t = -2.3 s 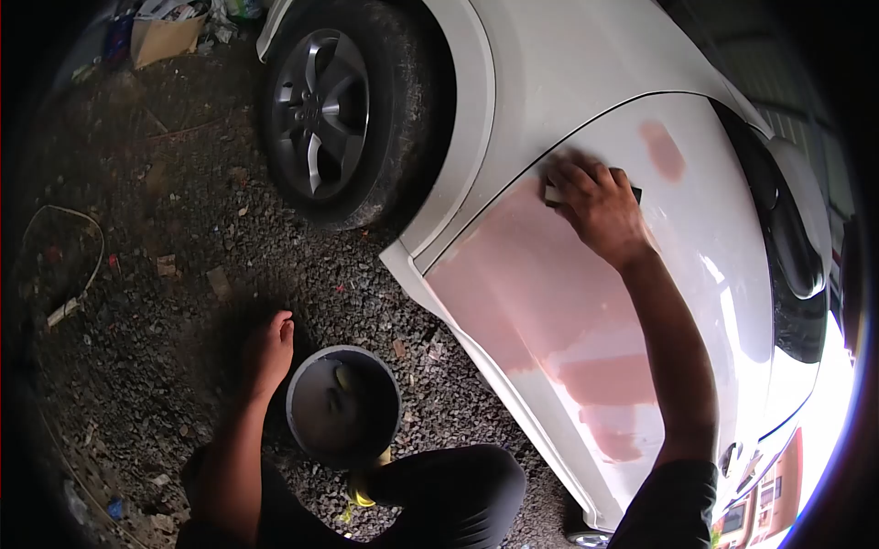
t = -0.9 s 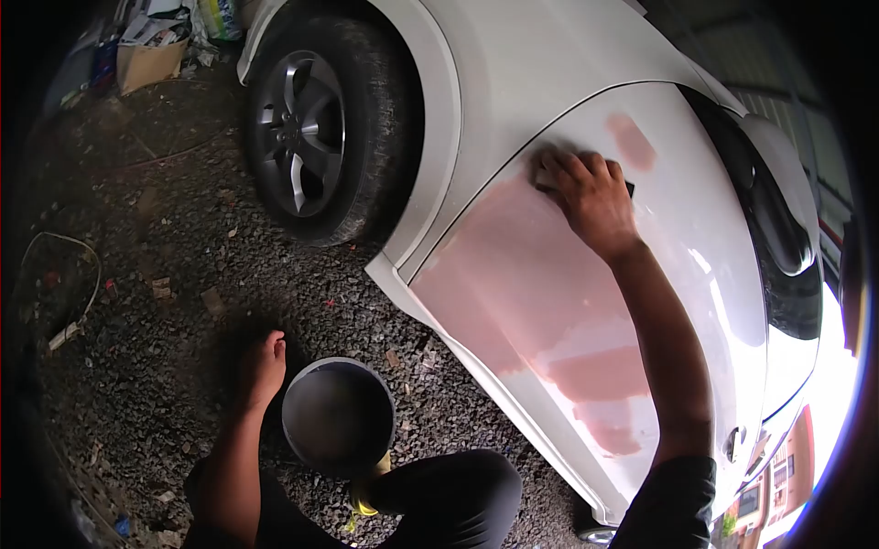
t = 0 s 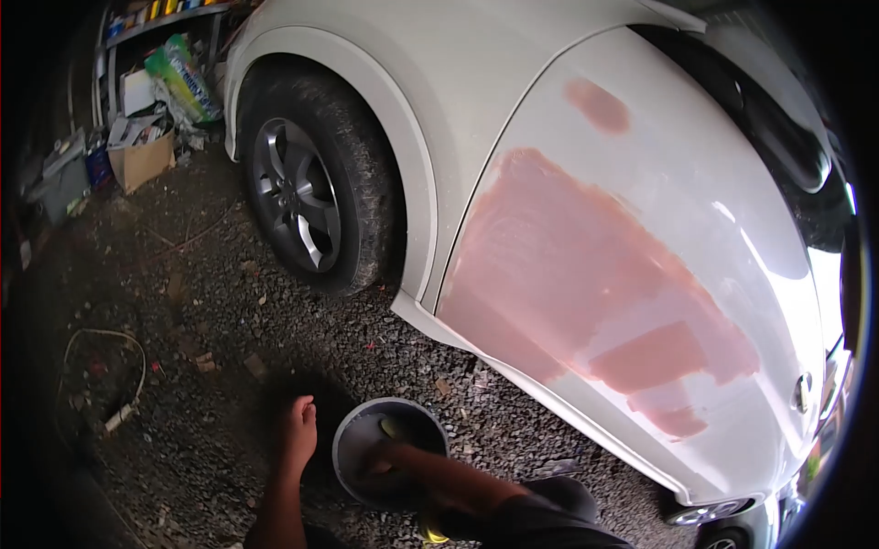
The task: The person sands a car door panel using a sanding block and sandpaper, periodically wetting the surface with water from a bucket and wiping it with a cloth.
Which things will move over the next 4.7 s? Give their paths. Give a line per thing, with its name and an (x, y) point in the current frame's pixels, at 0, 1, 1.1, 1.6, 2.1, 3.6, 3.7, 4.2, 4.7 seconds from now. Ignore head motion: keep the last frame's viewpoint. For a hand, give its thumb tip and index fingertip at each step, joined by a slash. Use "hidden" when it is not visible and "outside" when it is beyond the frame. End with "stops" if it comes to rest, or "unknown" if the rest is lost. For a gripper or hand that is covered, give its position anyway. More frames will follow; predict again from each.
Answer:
black sanding block wrapped in sandpaper: hidden (614, 242) (589, 215) (541, 198) (539, 203) (572, 247) (510, 209) (519, 205) (548, 225)
left hand: (311, 406)/(311, 399) (318, 393)/(318, 388) (314, 392)/(315, 386) (327, 387)/(326, 380) (331, 396)/(329, 389) (319, 392)/(319, 385) (322, 395)/(319, 389) (321, 396)/(318, 389) (331, 396)/(330, 390)
right hand: (359, 482)/(364, 472) (592, 259)/(576, 230) (569, 239)/(552, 214) (527, 226)/(506, 205) (520, 221)/(502, 204) (570, 266)/(542, 254) (515, 231)/(480, 217) (531, 230)/(508, 218) (557, 246)/(524, 232)

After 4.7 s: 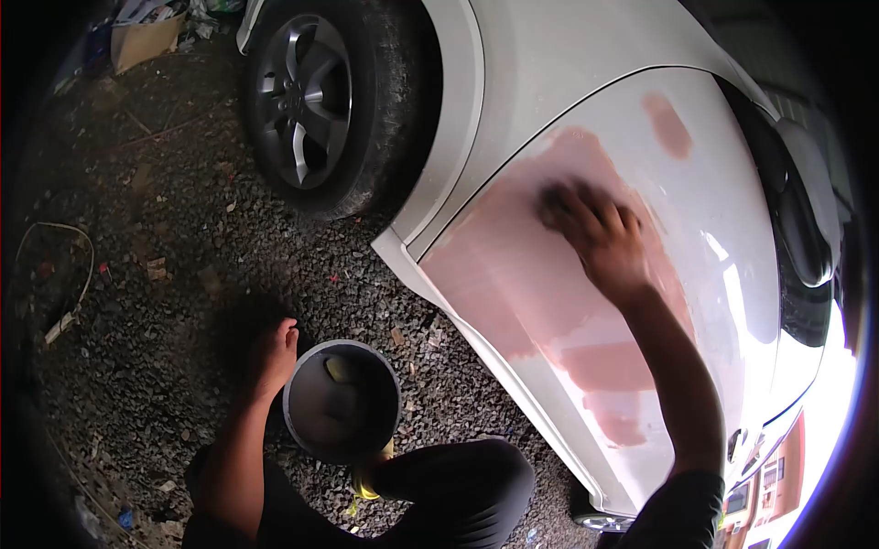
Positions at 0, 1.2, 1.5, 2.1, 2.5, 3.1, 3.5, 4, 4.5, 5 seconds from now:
black sanding block wrapped in sandpaper: (584, 213) (561, 193) (406, 347) (368, 352) hidden hidden hidden (352, 348) (365, 348) (365, 351)
left hand: (294, 330)/(293, 323) (299, 346)/(292, 345) (299, 375)/(287, 355) (300, 372)/(287, 349) (303, 370)/(289, 350) (301, 372)/(287, 354) (302, 367)/(287, 348) (297, 363)/(280, 354) stops
right hand: (585, 235)/(559, 210) (560, 211)/(542, 188) (406, 370)/(389, 355) (362, 370)/(363, 345) (344, 363)/(337, 335) (348, 354)/(342, 338) (351, 364)/(346, 342) (357, 361)/(352, 341) (364, 366)/(359, 344) (368, 370)/(362, 349)

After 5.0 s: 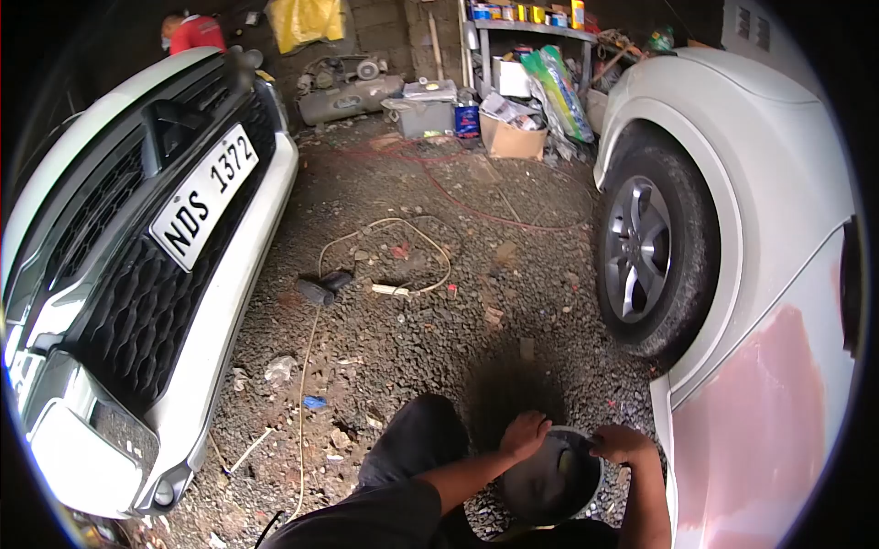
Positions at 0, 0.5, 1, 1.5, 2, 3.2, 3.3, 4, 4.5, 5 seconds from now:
black sanding block wrapped in sandpaper: (599, 443) (598, 428) (556, 445) (543, 418) (545, 425) (672, 420) (716, 418) (757, 360) (760, 420) (760, 414)
dark cloth with yellow patch: (564, 467) (564, 467) (566, 464) (567, 461) (514, 484) hidden hidden hidden hidden hidden
left hand: (548, 422)/(542, 416) (559, 442)/(562, 429) (559, 426)/(560, 431) (544, 401)/(545, 406) (546, 404)/(548, 407) (681, 422)/(674, 407) (726, 406)/(718, 391) (766, 364)/(754, 346) (764, 427)/(755, 403) (765, 420)/(757, 396)
right hand: (590, 455)/(597, 443) (590, 442)/(607, 420) (555, 458)/(576, 420) (549, 478)/(558, 464) (510, 481)/(512, 484) unknown

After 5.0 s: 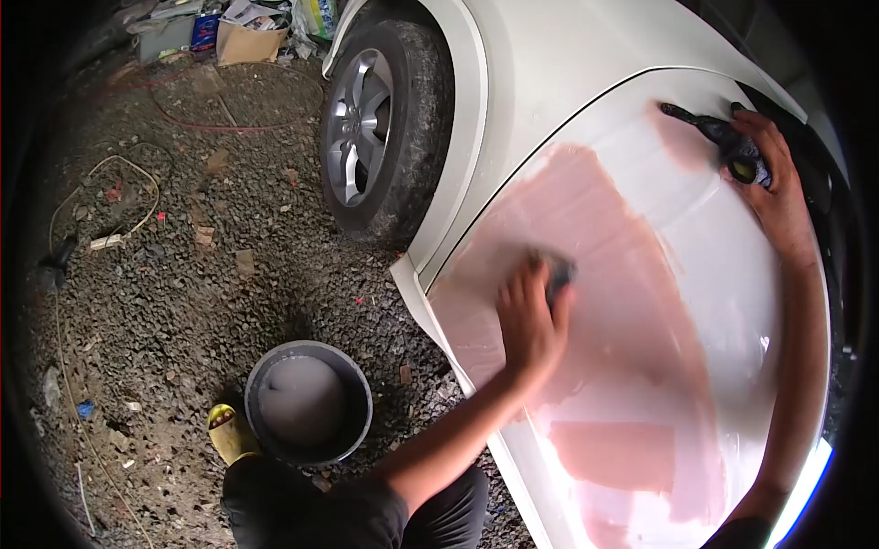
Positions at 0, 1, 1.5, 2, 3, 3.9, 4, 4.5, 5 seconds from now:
black sanding block wrapped in sandpaper: (554, 281) (560, 298) (563, 298) (534, 208) (584, 302) (604, 288) (577, 196) (548, 208) (545, 303)
left hand: (565, 289)/(541, 260) (572, 311)/(545, 280) (571, 302)/(547, 268) (545, 211)/(520, 187) (591, 317)/(570, 280) (607, 305)/(592, 266) (589, 207)/(567, 172) (561, 219)/(533, 191) (559, 313)/(529, 288)

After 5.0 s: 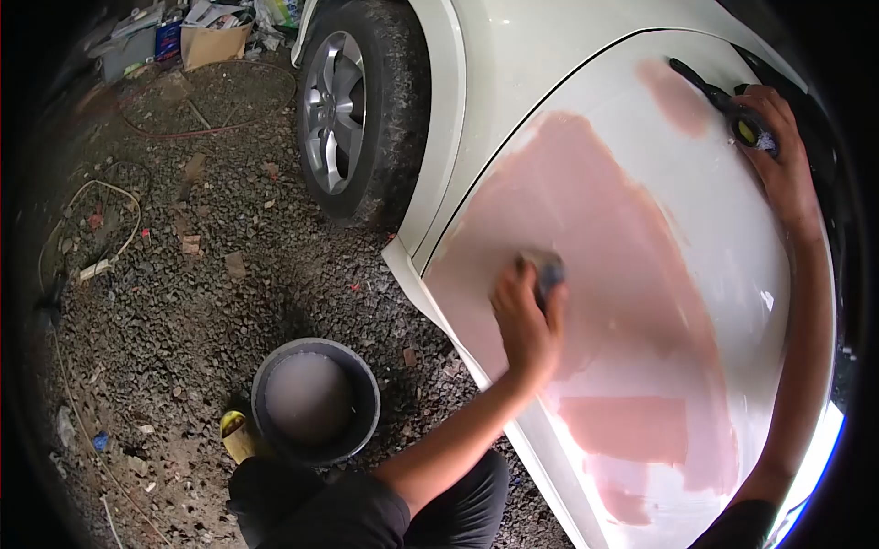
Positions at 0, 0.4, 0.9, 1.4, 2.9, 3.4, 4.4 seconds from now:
black sanding block wrapped in sandpaper: (545, 281) (539, 269) (555, 311) (500, 228) (529, 300) (483, 259) (562, 303)
left hand: (561, 290)/(527, 266) (556, 273)/(521, 254) (567, 324)/(539, 293) (515, 234)/(487, 211) (537, 301)/(508, 284) (488, 246)/(474, 250) (571, 315)/(545, 284)

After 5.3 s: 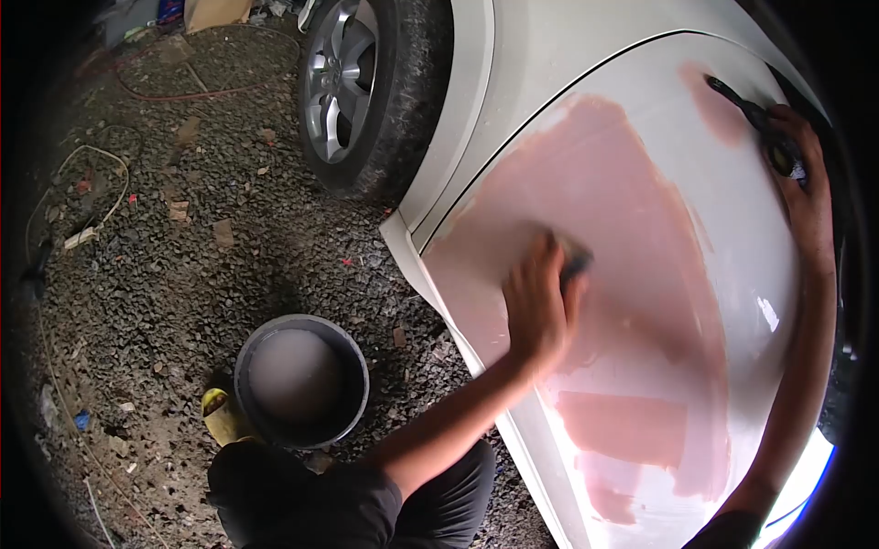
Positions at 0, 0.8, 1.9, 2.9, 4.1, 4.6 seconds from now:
black sanding block wrapped in sandpaper: (571, 265) (577, 281) (552, 269) (523, 252) (327, 250) (340, 311)
dark cloth with yellow patch: (775, 141) (772, 134) (773, 137) (772, 137) (316, 378) hidden
left hand: (578, 279)/(556, 244) (581, 288)/(557, 251) (569, 279)/(531, 252) (543, 257)/(504, 237) (330, 231)/(293, 202) (344, 297)/(314, 284)
right hand: (780, 153)/(776, 119) (783, 161)/(776, 129) (785, 161)/(773, 119) (784, 164)/(770, 117) (307, 397)/(304, 372) (344, 336)/(370, 298)

